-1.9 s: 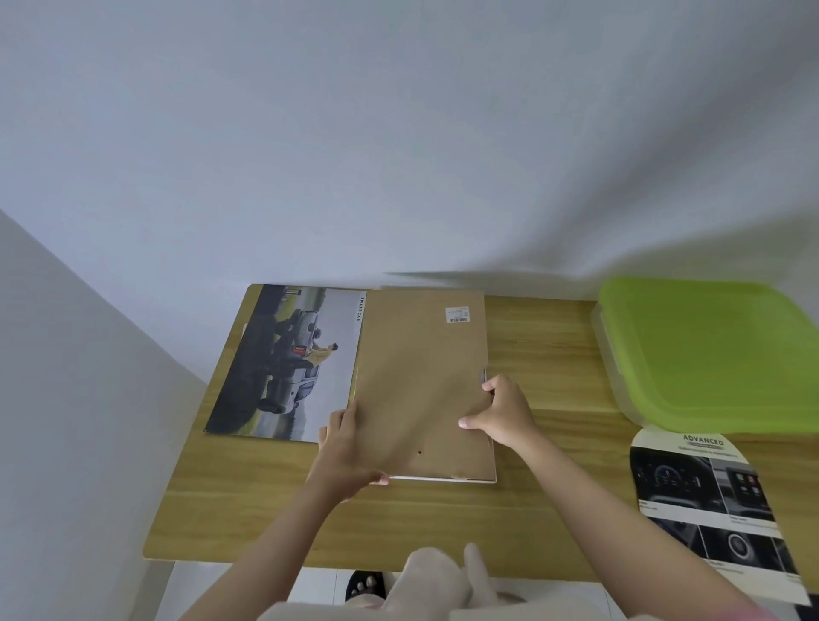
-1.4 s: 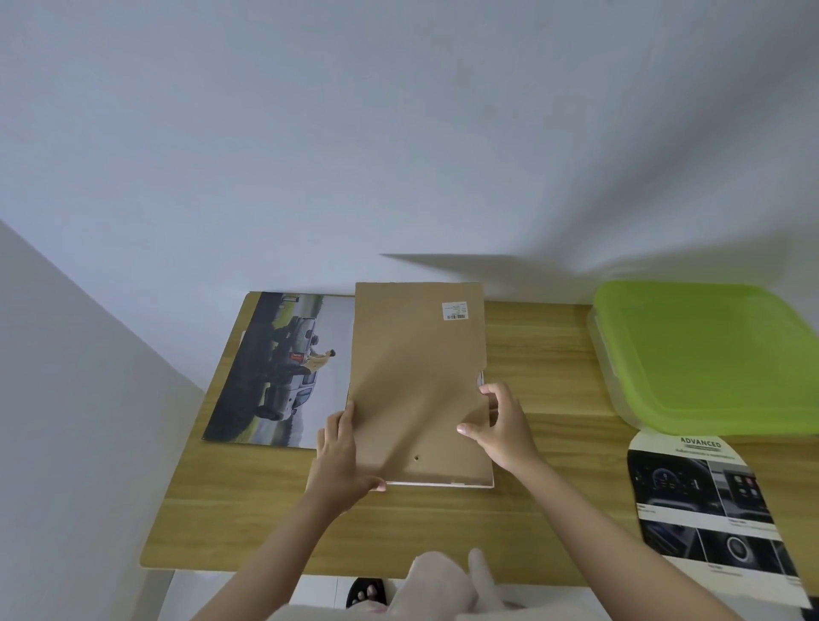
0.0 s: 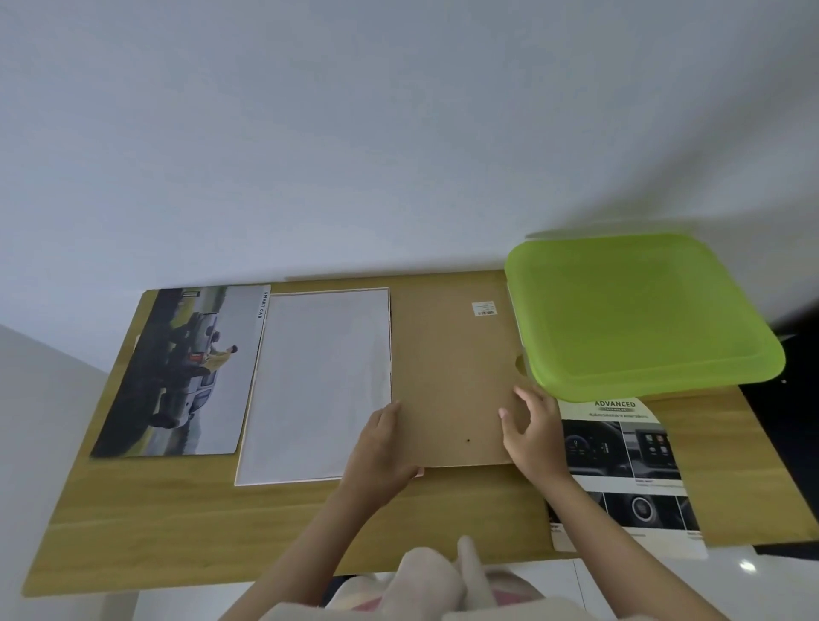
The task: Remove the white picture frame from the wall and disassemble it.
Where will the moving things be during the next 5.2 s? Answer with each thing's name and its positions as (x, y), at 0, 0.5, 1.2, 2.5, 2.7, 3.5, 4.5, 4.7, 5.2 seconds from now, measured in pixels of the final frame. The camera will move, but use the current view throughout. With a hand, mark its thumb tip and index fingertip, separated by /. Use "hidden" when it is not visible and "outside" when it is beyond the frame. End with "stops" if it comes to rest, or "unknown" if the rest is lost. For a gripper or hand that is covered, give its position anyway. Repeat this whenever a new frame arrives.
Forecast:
large white paper sheet: (321, 384) (321, 384) (321, 384) (332, 385) (332, 382) (357, 372) (624, 466) (626, 486) (618, 465)
left hand: (424, 469)/(398, 398) (424, 468)/(399, 405) (385, 441)/(363, 401) (279, 457)/(256, 401) (275, 449)/(248, 399) (232, 416)/(243, 374) (549, 503)/(534, 466) (583, 529)/(554, 481) (581, 506)/(550, 455)
right hand: (501, 412)/(515, 390) (496, 420)/(510, 397) (451, 403)/(456, 381) (361, 327)/(362, 296) (362, 317)/(359, 281) (423, 315)/(439, 280) (804, 531)/outside (808, 561)/outside (767, 524)/(791, 513)

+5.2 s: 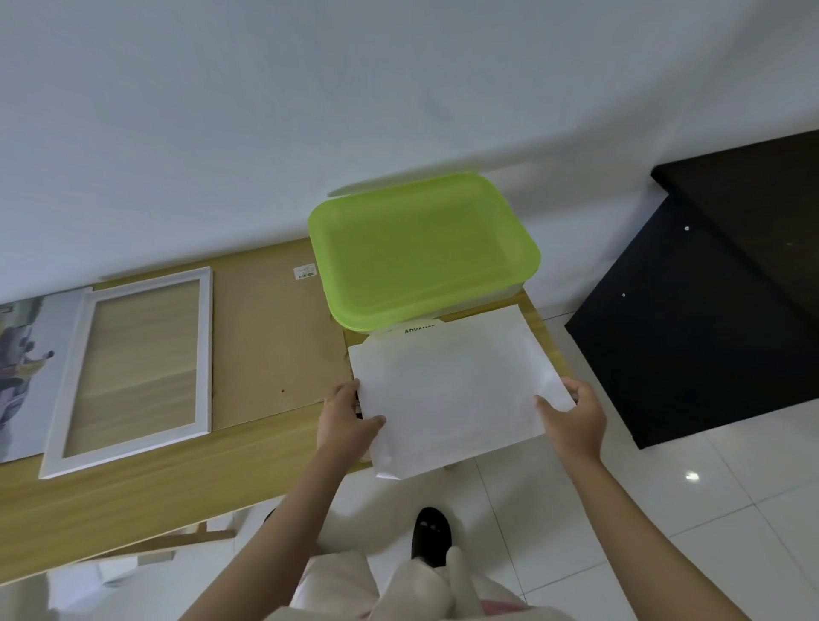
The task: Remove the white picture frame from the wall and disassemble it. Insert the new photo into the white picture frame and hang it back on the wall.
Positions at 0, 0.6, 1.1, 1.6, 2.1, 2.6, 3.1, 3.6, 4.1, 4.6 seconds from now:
large white paper sheet: (458, 388) (455, 381) (459, 363) stops
large car photo: (28, 374) (28, 374) (28, 374) (28, 374) (28, 374) (24, 386) outside outside (122, 371) (144, 367)
left hand: (383, 419)/(361, 384) (388, 416)/(364, 377) (343, 401)/(333, 372) (20, 431)/(19, 415) outside outside outside outside (36, 447)/(35, 426) (72, 440)/(59, 414)
right hand: (536, 397)/(555, 384) (527, 387)/(558, 378) (452, 374)/(472, 351) (152, 383)/(166, 356) (35, 339)/(55, 318) (48, 328)/(92, 293) (8, 319)/(8, 290) outside/(7, 242) (158, 313)/(176, 272) (180, 319)/(202, 295)

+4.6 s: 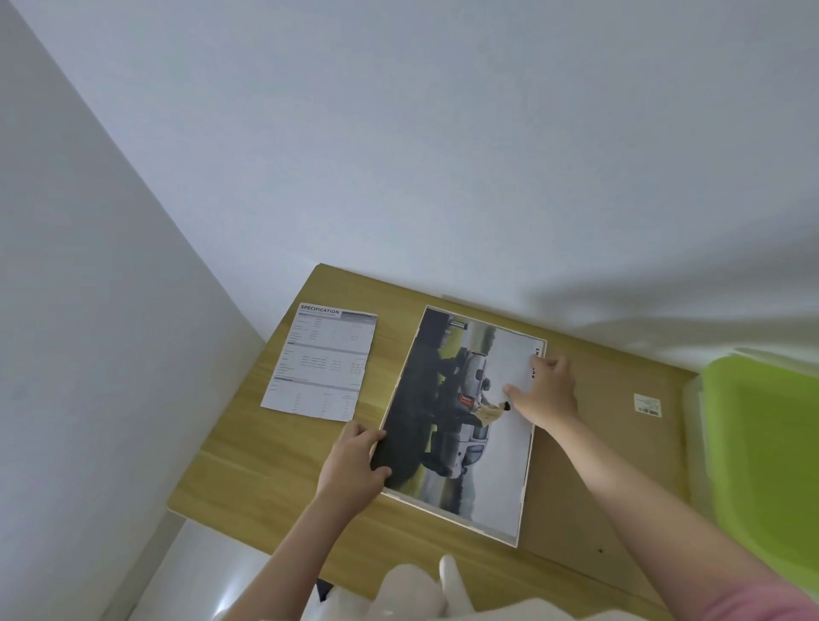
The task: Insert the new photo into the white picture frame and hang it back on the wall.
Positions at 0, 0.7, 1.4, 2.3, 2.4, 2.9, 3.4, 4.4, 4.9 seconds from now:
large brown backing board: (612, 461) (612, 461) (612, 461) (588, 468) (571, 459) (449, 415) (440, 396) stops
large white picture frame: (463, 420) (445, 405) stops
large car photo: (463, 420) (445, 405) (443, 403) (443, 403) (443, 403) (443, 403) hidden hidden hidden
left hand: (393, 465)/(385, 424) (385, 479)/(366, 413) (556, 530)/(523, 477) (525, 511)/(513, 461) (504, 502)/(496, 451) (383, 454)/(375, 410) (373, 436)/(368, 397) (368, 442)/(374, 405) (369, 444)/(377, 404)
right hand: (506, 385)/(529, 368) (494, 382)/(516, 356) (646, 535)/(680, 522) (632, 533)/(677, 528) (613, 525)/(660, 520) (492, 464)/(533, 451) (472, 451)/(511, 433) (466, 477)/(500, 437) (471, 406)/(511, 354)

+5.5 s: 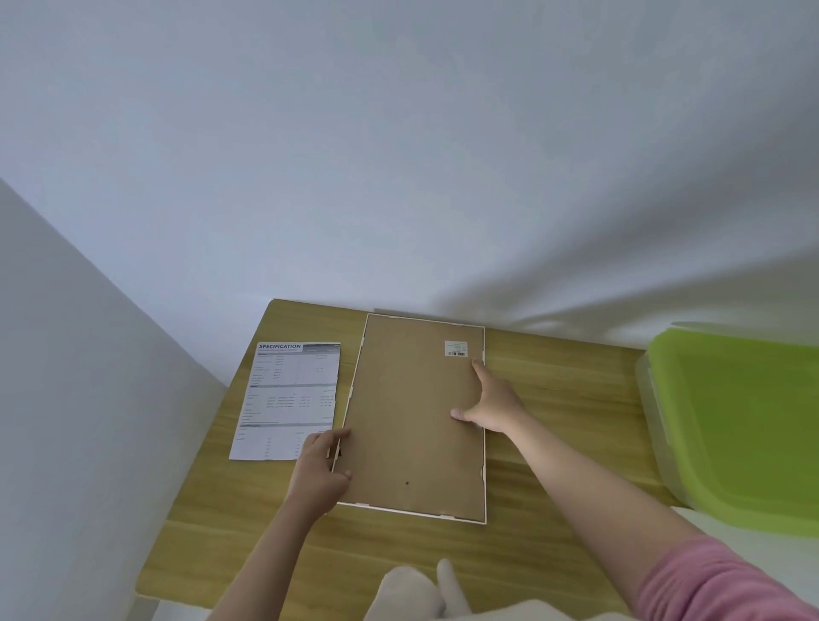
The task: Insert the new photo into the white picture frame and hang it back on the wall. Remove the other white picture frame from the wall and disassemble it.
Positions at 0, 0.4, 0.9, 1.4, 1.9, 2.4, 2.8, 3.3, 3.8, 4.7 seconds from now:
large brown backing board: (416, 414) (421, 415) (409, 417) (401, 445) hidden hidden hidden hidden hidden hidden
large white picture frame: (416, 415) (421, 417) (401, 414) (347, 411) (375, 370) (615, 53) outside outside outside outside
large car photo: hidden hidden hidden (347, 387) (376, 355) (593, 65) outside outside outside outside
left hand: (347, 477)/(352, 432) (351, 471)/(355, 424) (372, 478)/(367, 421) (389, 517)/(381, 469) (283, 430)/(279, 380) (421, 172)/(426, 37) outside outside outside unknown
right hand: (445, 415)/(473, 358) (463, 412)/(482, 376) (398, 380)/(419, 320) (402, 392)/(398, 338) (487, 351)/(488, 301) (778, 80)/outside outside outside outside unknown

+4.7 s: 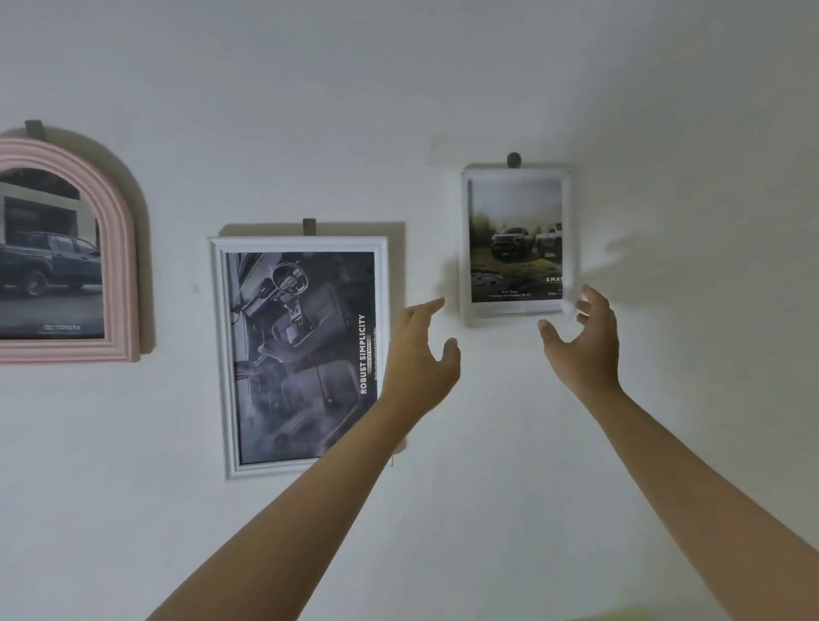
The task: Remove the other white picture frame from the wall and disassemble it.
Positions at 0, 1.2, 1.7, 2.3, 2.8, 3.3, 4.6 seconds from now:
small white picture frame: (516, 243) (488, 345) (387, 557) outside outside outside outside
small truck photo with printed back: (516, 243) (490, 344) (386, 556) hidden hidden hidden hidden
left hand: (454, 339)/(444, 298) (425, 422)/(423, 350) outside/(312, 556) outside/(317, 614) outside outside outside
right hand: (540, 323)/(581, 288) (528, 359)/(565, 304) (442, 546)/(453, 500) outside outside outside outside

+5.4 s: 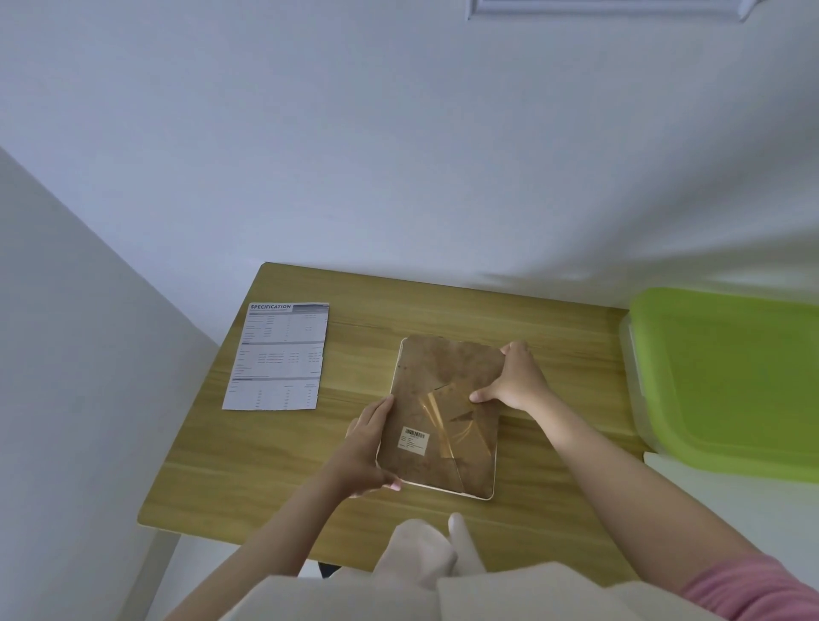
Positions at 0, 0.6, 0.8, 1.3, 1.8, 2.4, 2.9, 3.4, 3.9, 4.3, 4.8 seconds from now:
small white picture frame: (443, 417) (442, 417) (439, 417) (426, 404) stops
small brown backing board with stand: (443, 415) (444, 410) (441, 409) (481, 376) (551, 421) stops
small truck photo with printed back: hidden hidden hidden (426, 402) (426, 402) (426, 402) (426, 402) (425, 398) (427, 399) (451, 395) (639, 546)
left hand: (406, 489)/(390, 390) (404, 490)/(397, 395) (400, 489)/(394, 394) (451, 454)/(430, 364) (526, 490)/(509, 427) (472, 436)/(453, 396) (402, 450)/(379, 397) (400, 447)/(380, 393) (401, 449)/(381, 393) (414, 427)/(390, 375) (589, 547)/(590, 515)
right hand: (465, 396)/(503, 353) (479, 407)/(502, 362) (479, 440)/(496, 404) (525, 405)/(540, 376) (578, 462)/(594, 431) (534, 413)/(539, 392) (455, 368)/(475, 355) (442, 373)/(472, 346) (455, 397)/(472, 368) (494, 411)/(509, 382) (697, 568)/(707, 529)

